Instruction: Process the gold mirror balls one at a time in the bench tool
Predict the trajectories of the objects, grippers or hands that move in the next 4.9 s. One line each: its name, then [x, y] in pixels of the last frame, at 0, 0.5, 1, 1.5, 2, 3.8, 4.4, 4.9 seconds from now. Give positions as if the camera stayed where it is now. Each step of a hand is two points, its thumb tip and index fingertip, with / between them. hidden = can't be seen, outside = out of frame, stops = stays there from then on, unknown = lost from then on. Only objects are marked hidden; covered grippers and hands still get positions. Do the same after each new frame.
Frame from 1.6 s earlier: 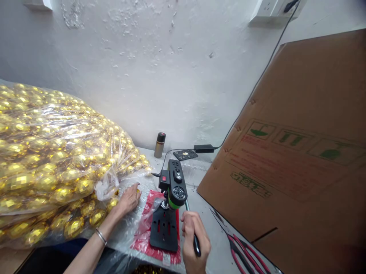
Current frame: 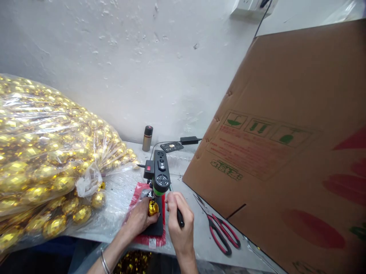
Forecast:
gold mirror ball: hidden hidden [104, 182] [104, 182] [104, 182] [139, 202] [151, 207] [153, 209]
drill press lever with black grip: [178, 213] [175, 224] [174, 227] [174, 227] [173, 227] [180, 210] [178, 215] [174, 226]
left hand: [156, 213]/[154, 203] [155, 216]/[152, 204] [156, 217]/[153, 205] [156, 217]/[153, 206] [155, 216]/[153, 205] [141, 196]/[142, 202] [155, 213]/[152, 201] [155, 216]/[153, 205]
right hand: [172, 196]/[166, 210] [170, 208]/[163, 218] [170, 213]/[163, 221] [171, 213]/[164, 222] [170, 213]/[163, 221] [173, 192]/[168, 207] [172, 198]/[165, 209] [171, 210]/[163, 220]

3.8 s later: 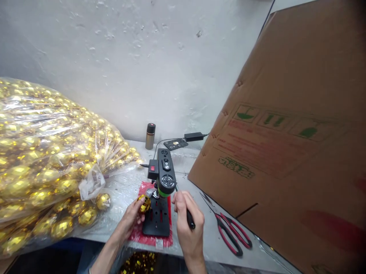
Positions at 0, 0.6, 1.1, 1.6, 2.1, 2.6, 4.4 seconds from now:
gold mirror ball: [144, 203] [157, 208] [158, 209] [159, 209] [158, 209] [158, 210] hidden
gold mirror ball: [104, 202] [104, 202] [104, 202] [104, 202] [104, 202] [104, 202] [116, 206]
drill press lever with black grip: [188, 215] [186, 219] [182, 229] [182, 231] [182, 231] [182, 231] [183, 225]
left hand: [146, 197]/[147, 202] [161, 213]/[158, 200] [161, 216]/[158, 204] [161, 217]/[159, 206] [162, 216]/[159, 206] [162, 215]/[159, 206] [110, 215]/[123, 196]
right hand: [180, 194]/[175, 211] [179, 200]/[172, 213] [178, 213]/[170, 224] [177, 214]/[169, 224] [176, 215]/[169, 224] [176, 215]/[170, 224] [177, 208]/[171, 221]

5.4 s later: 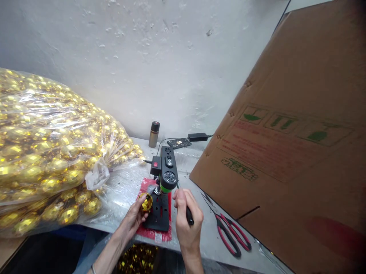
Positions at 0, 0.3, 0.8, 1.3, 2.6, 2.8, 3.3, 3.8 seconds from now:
gold mirror ball: [146, 202] [152, 202] [156, 205] [150, 198] [159, 204] stops
drill press lever with black grip: [188, 212] [187, 214] [187, 215] [188, 212] [182, 225] stops
left hand: [149, 194]/[149, 198] [156, 204]/[152, 195] [158, 212]/[158, 198] [153, 199]/[152, 194] [163, 215]/[161, 202] stops
right hand: [180, 191]/[175, 206] [181, 194]/[175, 208] [180, 196]/[173, 208] [181, 192]/[174, 205] [178, 211]/[170, 218] stops

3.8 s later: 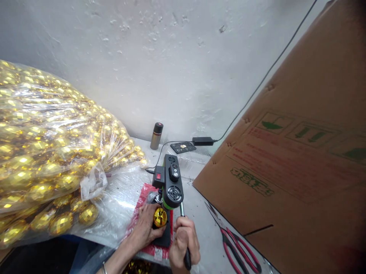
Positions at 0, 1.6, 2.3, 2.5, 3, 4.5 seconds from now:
gold mirror ball: hidden hidden [119, 206] [119, 206] [137, 209] [160, 219]
drill press lever with black grip: [186, 248] [190, 242] [190, 244] [189, 244] [188, 245] [194, 245]
left hand: [161, 225]/[162, 209] [105, 190]/[105, 195] [108, 193]/[113, 191] [112, 195]/[121, 185] [139, 206]/[142, 192] [162, 223]/[160, 208]
right hand: [181, 230]/[171, 237] [183, 221]/[174, 231] [182, 222]/[174, 231] [182, 222]/[173, 230] [182, 223]/[173, 229] [185, 220]/[177, 230]

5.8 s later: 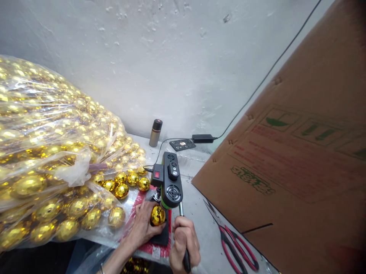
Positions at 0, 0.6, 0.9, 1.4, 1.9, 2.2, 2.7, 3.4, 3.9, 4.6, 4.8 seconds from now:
gold mirror ball: [158, 216] [157, 217] [157, 218] [150, 246] hidden hidden hidden hidden hidden hidden hidden
gold mirror ball: [144, 184] [144, 184] [144, 184] [144, 184] [145, 184] [145, 210] [154, 213] [155, 219] [149, 207] [157, 212] [157, 214]
drill press lever with black grip: [185, 249] [177, 248] [174, 246] [189, 248] [191, 246] [198, 238] [194, 241] [195, 242] [197, 237] [195, 242] [193, 247]
left hand: [161, 223]/[159, 209] [162, 222]/[159, 208] [161, 222]/[160, 206] [148, 227]/[145, 200] [147, 188]/[145, 178] [145, 210]/[141, 201] [156, 221]/[151, 202] [156, 227]/[153, 208] [150, 210]/[148, 199] [158, 221]/[157, 204] [158, 222]/[157, 204]
right hand: [180, 231]/[172, 239] [176, 231]/[167, 238] [175, 233]/[166, 238] [183, 221]/[172, 229] [184, 220]/[174, 232] [189, 211]/[180, 229] [186, 215]/[176, 229] [186, 214]/[176, 227] [188, 211]/[179, 227] [187, 215]/[177, 229] [184, 220]/[175, 232]

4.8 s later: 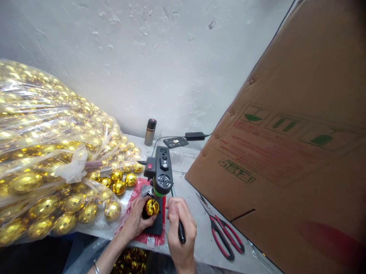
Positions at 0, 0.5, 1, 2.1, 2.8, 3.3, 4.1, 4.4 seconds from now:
gold mirror ball: [131, 180] [131, 180] [131, 180] [131, 180] [132, 179] [139, 199] [152, 207] [152, 207]
drill press lever with black grip: [180, 226] [175, 232] [174, 232] [182, 225] [176, 229] [183, 215] [178, 228] [175, 231]
left hand: [153, 215]/[152, 199] [153, 216]/[151, 200] [152, 216]/[151, 200] [151, 219]/[151, 202] [138, 180]/[135, 175] [140, 195]/[138, 189] [153, 215]/[153, 199] [154, 216]/[153, 199]
right hand: [173, 205]/[165, 215] [171, 214]/[163, 224] [171, 216]/[163, 225] [174, 205]/[165, 215] [172, 210]/[163, 218] [176, 192]/[168, 208] [172, 209]/[164, 218] [170, 214]/[163, 223]

